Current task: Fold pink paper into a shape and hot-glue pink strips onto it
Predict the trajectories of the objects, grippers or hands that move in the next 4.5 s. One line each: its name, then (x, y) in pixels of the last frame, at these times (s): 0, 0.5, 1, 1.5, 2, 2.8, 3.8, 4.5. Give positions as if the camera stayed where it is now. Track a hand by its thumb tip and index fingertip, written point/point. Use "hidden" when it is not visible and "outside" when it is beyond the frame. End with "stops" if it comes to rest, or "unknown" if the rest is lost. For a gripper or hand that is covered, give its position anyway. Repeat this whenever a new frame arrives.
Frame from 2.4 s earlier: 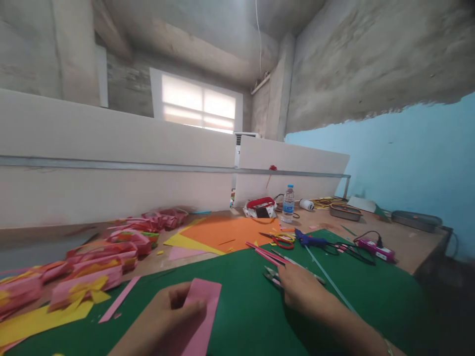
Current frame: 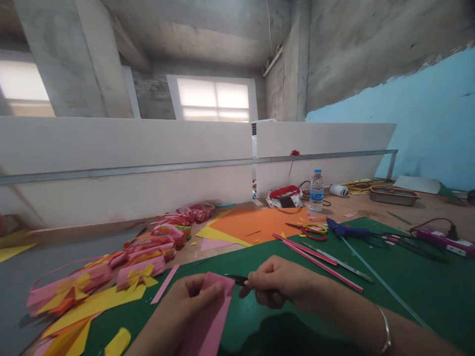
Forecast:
folded pink paper sheet: (210, 314) (211, 318) (210, 320) (210, 320) (209, 322) (212, 326) (213, 327) (218, 331)
small metal thread snips: (240, 281) (243, 282) (242, 281) (241, 281) (239, 282) (237, 285) (237, 287) (234, 291)
left hand: (232, 280)/(228, 297) (233, 280)/(230, 295) (235, 279)/(231, 293) (231, 281)/(230, 292) (232, 279)/(230, 292) (234, 285)/(230, 299) (234, 286)/(231, 296) (236, 296)/(236, 306)
right hand: (245, 281)/(244, 301) (247, 286)/(261, 303) (245, 283)/(249, 300) (245, 285)/(266, 297) (247, 291)/(253, 302) (248, 294)/(241, 304) (248, 296)/(237, 299) (245, 301)/(233, 306)

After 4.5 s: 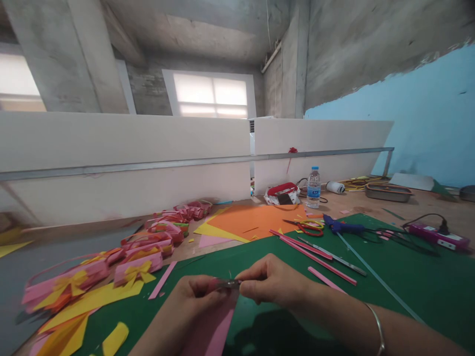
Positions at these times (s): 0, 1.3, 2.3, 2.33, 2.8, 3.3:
folded pink paper sheet: (215, 322) (218, 326) (238, 333) (240, 333) (249, 278) (231, 271)
small metal thread snips: (230, 285) (226, 288) (240, 264) (235, 277) (282, 214) (237, 299)
left hand: (233, 289)/(232, 299) (238, 299)/(230, 311) (247, 318)/(240, 274) (248, 318)/(240, 272) (243, 294)/(231, 319) unknown
right hand: (240, 293)/(229, 298) (242, 297)/(229, 306) (242, 281)/(253, 283) (241, 290)/(251, 290) (273, 223)/(275, 229) (240, 287)/(234, 286)

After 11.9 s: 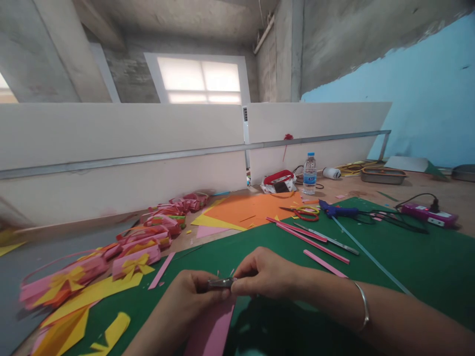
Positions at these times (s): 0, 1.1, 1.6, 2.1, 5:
folded pink paper sheet: (212, 325) (189, 306) (215, 310) (217, 287) (213, 275)
small metal thread snips: (221, 284) (258, 225) (283, 231) stops
left hand: (235, 291)/(228, 304) (211, 258)/(207, 267) (214, 251)/(212, 251) (184, 239)/(189, 241) unknown
right hand: (233, 295)/(234, 302) (257, 231)/(259, 237) (219, 291)/(217, 298) (234, 294)/(241, 303) (243, 253)/(245, 262)

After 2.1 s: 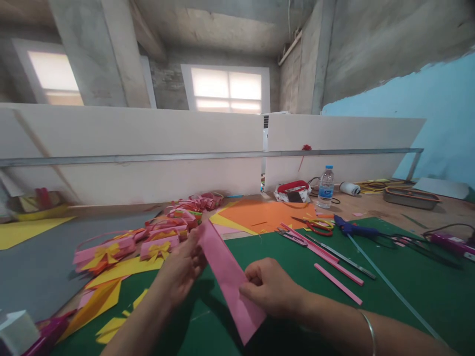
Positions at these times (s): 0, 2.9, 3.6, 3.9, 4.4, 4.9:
folded pink paper sheet: (231, 281) (227, 269) (231, 229) (230, 242) (233, 247) (245, 271)
right hand: (245, 291)/(252, 300) (256, 254)/(257, 263) (267, 230)/(271, 236) (265, 238)/(267, 243) (262, 241)/(260, 248) (259, 249)/(258, 220)

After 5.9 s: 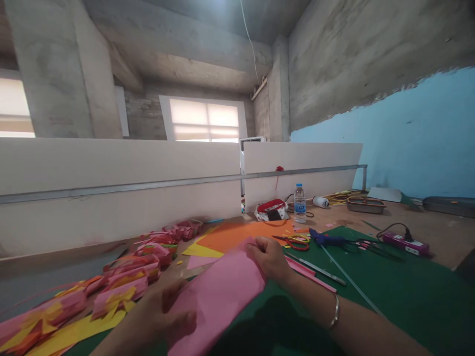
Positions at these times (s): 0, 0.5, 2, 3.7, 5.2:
folded pink paper sheet: (220, 295) (222, 266) (217, 283) (229, 248) (219, 304)
left hand: (200, 304)/(195, 299) (207, 293)/(197, 302) unknown
right hand: (249, 248)/(259, 256) (256, 236)/(263, 247) (251, 242)/(258, 254) (264, 228)/(268, 239) (250, 249)/(254, 258)

